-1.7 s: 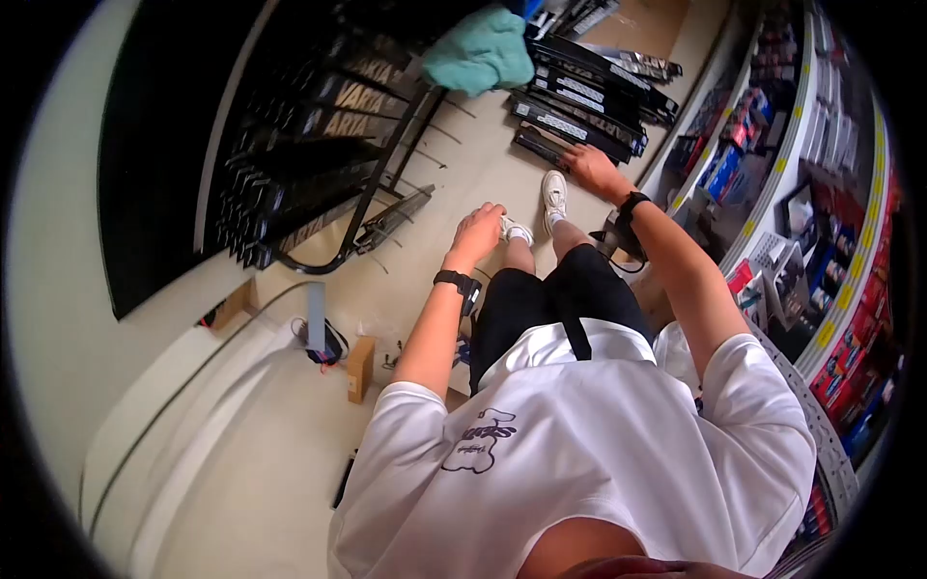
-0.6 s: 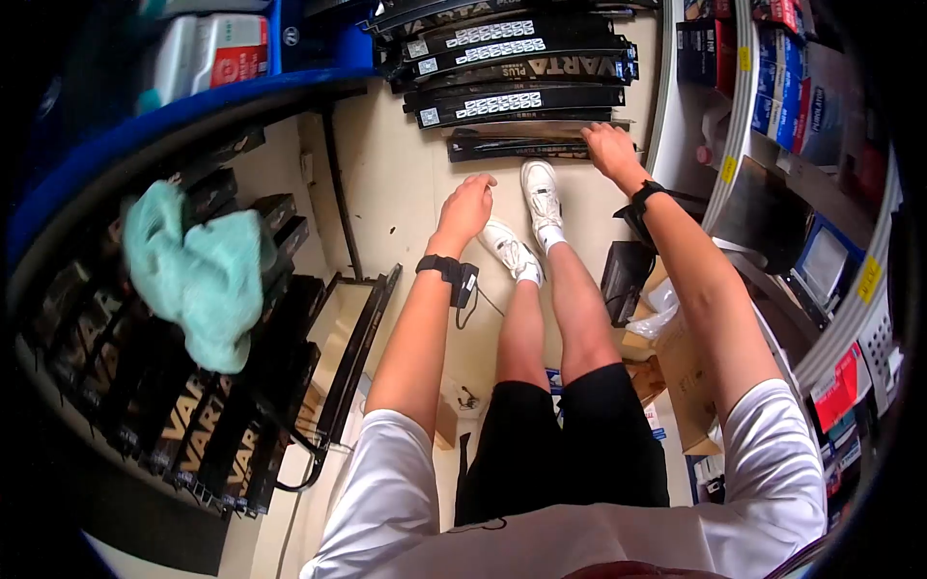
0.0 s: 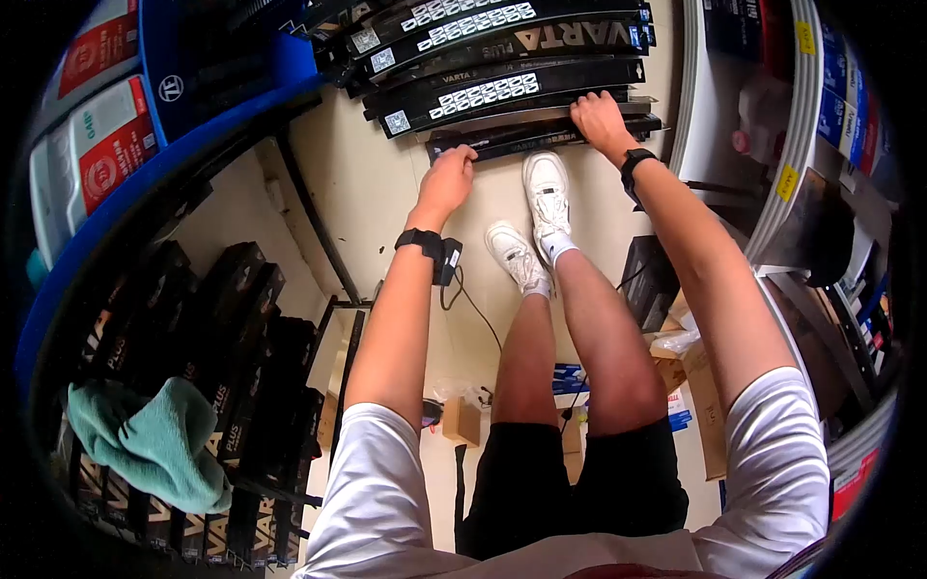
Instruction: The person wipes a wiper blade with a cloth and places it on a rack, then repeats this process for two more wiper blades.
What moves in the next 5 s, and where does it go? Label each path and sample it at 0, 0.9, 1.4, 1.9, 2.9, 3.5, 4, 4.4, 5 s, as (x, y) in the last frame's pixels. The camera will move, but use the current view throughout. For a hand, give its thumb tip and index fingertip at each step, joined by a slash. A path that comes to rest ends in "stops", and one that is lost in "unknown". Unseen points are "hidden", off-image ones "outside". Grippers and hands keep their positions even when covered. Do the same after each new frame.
mint green cloth: (156, 441) (156, 441) (156, 441) (156, 441) (156, 441) (183, 559) hidden hidden hidden
long black packaged wiper blade: (536, 122) (530, 127) (586, 163) (565, 399) (402, 484) (382, 506) outside hidden outside
left hand: (467, 158)/(471, 153) (454, 163)/(457, 152) (418, 256)/(428, 240) (432, 492)/(393, 449) (387, 528)/(381, 515) (374, 536)/(358, 527) outside outside outside
right hand: (581, 110)/(582, 107) (575, 119)/(573, 111) (635, 163)/(630, 152) (650, 447)/(656, 434) (173, 491)/(145, 467) (206, 572)/(158, 539) outside unknown

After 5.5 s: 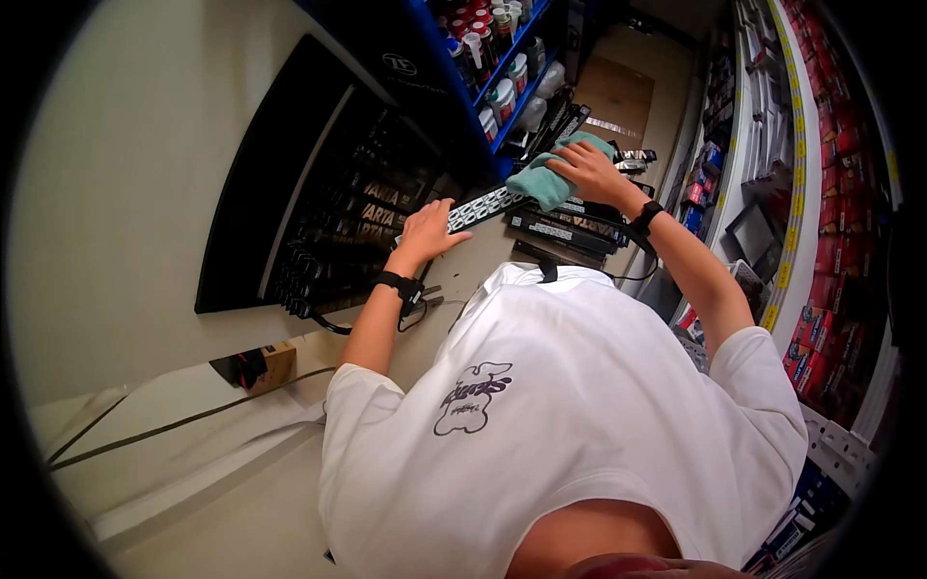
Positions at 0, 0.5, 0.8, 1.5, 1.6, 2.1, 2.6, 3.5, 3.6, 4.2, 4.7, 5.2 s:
mint green cloth: (556, 171) (490, 188) (508, 193) (565, 183) (549, 183) (528, 173) (514, 193) (502, 166) (507, 187) (590, 172) (553, 204) (460, 258)
long black packaged wiper blade: (500, 200) (514, 190) (518, 196) (513, 196) (513, 192) (488, 167) (491, 146) (486, 187) (485, 198) (486, 215) (468, 261) (443, 303)
left hand: (468, 224)/(449, 201) (471, 208)/(467, 194) (471, 215)/(461, 207) (474, 208)/(469, 198) (473, 204)/(475, 189) (473, 205)/(479, 195) (489, 197)/(476, 176) (469, 197)/(467, 188) (473, 201)/(474, 192) (474, 233)/(468, 219) (463, 274)/(443, 267) (448, 316)/(433, 298)
right hand: (567, 174)/(547, 157) (501, 214)/(474, 177) (522, 191)/(513, 182) (566, 195)/(551, 174) (559, 193)/(542, 170) (535, 190)/(527, 160) (504, 199)/(498, 159) (521, 205)/(493, 175) (523, 191)/(504, 174) (598, 178)/(585, 165) (565, 212)/(546, 194) (479, 266)/(446, 254)

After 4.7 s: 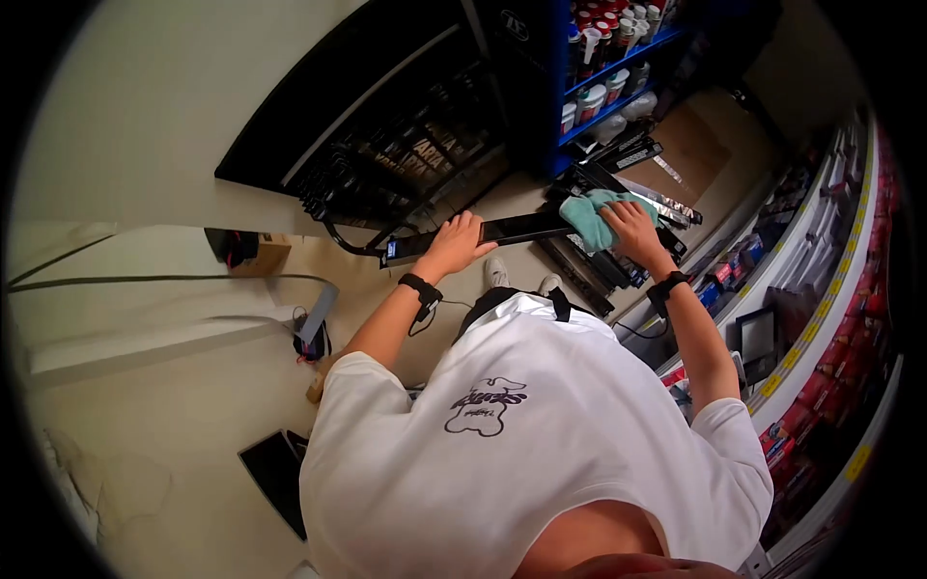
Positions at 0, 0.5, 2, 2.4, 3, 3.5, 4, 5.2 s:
mint green cloth: (601, 217) (497, 225) (448, 195) (455, 206) (464, 198) stops
long black packaged wiper blade: (500, 232) (458, 260) (390, 312) (388, 289) (376, 228) (419, 192) (427, 164) (446, 99)
left hand: (490, 241)/(474, 226) (457, 274)/(451, 251) (388, 329)/(376, 321) (386, 299)/(374, 287) (369, 229)/(366, 218) (387, 219)/(375, 210) (413, 169)/(407, 160) (430, 108)/(430, 99)
right hand: (609, 230)/(600, 205) (509, 241)/(485, 216) (463, 203)/(440, 185) (461, 195)/(446, 185) (441, 169)/(430, 163) (488, 142)/(480, 133) (440, 165)/(430, 151) (456, 91)/(452, 88)

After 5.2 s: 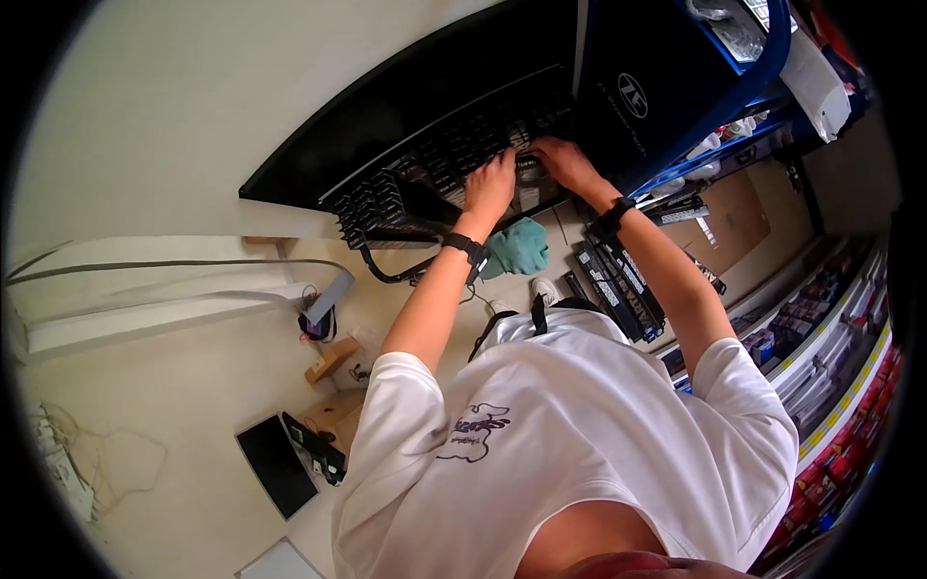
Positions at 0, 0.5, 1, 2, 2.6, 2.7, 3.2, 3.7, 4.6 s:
long black packaged wiper blade: (582, 289) (582, 289) (582, 289) (582, 289) (582, 289) (582, 289) (582, 289) (582, 289) (593, 311)
left hand: (506, 165)/(508, 154) (494, 184)/(493, 171) (490, 208)/(489, 196) (523, 294)/(527, 287) (572, 295)/(579, 291) (581, 293)/(586, 290) (596, 291)/(601, 289) (578, 290)/(581, 289) (581, 294)/(587, 291)
right hand: (538, 148)/(533, 140) (536, 130)/(526, 123) (534, 123)/(530, 111) (623, 302)/(624, 295) (650, 365)/(651, 359) (650, 367)/(652, 361) (645, 363)/(647, 359) (611, 350)/(614, 345) (602, 326)/(603, 323)

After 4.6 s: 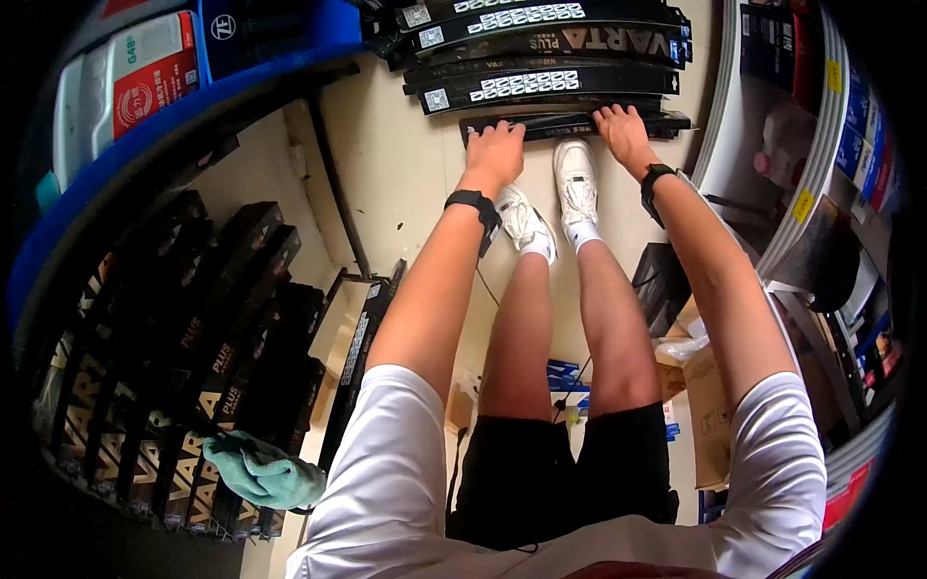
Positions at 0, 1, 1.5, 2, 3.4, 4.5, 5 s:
mint green cloth: (264, 470) (264, 470) (264, 470) (264, 470) (264, 470) outside hidden
long black packaged wiper blade: (568, 126) (634, 152) (576, 404) outside (426, 502) outside hidden
left hand: (513, 144)/(517, 123) (524, 211)/(515, 162) (483, 434)/(446, 425) outside (429, 507)/(407, 495) (336, 572)/(325, 569) outside
right hand: (607, 124)/(603, 117) (695, 144)/(678, 122) (570, 401)/(562, 369) outside (291, 489)/(232, 472) outside unknown

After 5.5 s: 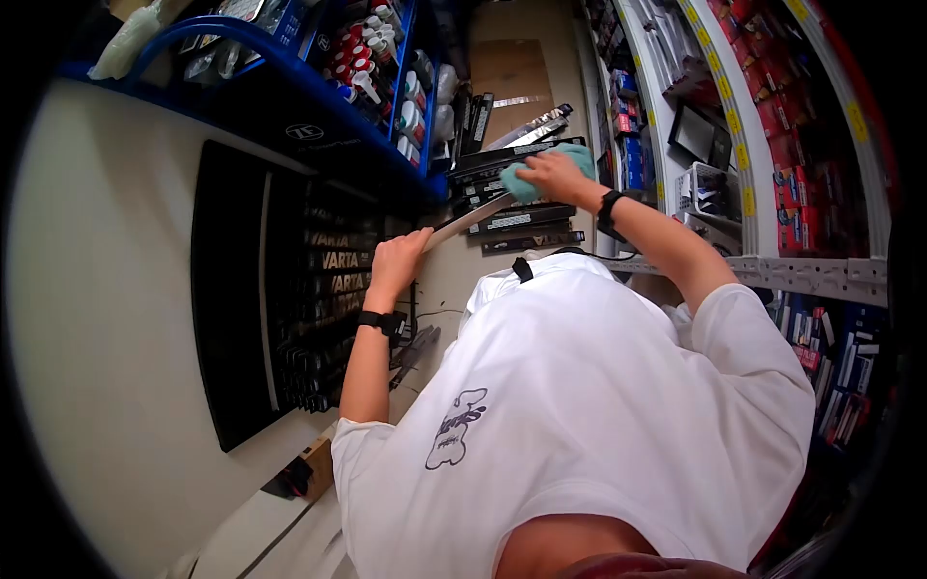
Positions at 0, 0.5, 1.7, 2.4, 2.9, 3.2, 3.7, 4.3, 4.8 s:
mint green cloth: (545, 171) (568, 145) (517, 152) (523, 159) (497, 151) (471, 171) (487, 161) (463, 181) (514, 158)
long black packaged wiper blade: (481, 213) (480, 203) (458, 191) (469, 175) (444, 144) (417, 139) (456, 115) (476, 181) (467, 241)
left hand: (419, 248)/(429, 226) (435, 241)/(417, 234) (414, 225)/(407, 217) (429, 189)/(447, 167) (449, 213)/(452, 204) (460, 198)/(450, 180) (443, 218)/(430, 200) (444, 236)/(437, 229) (444, 291)/(437, 274)
right hand: (545, 173)/(533, 168) (564, 147)/(543, 136) (519, 150)/(497, 138) (516, 172)/(498, 152) (494, 168)/(486, 138) (461, 177)/(448, 146) (474, 144)/(472, 120) (474, 210)/(440, 195) (514, 162)/(496, 158)

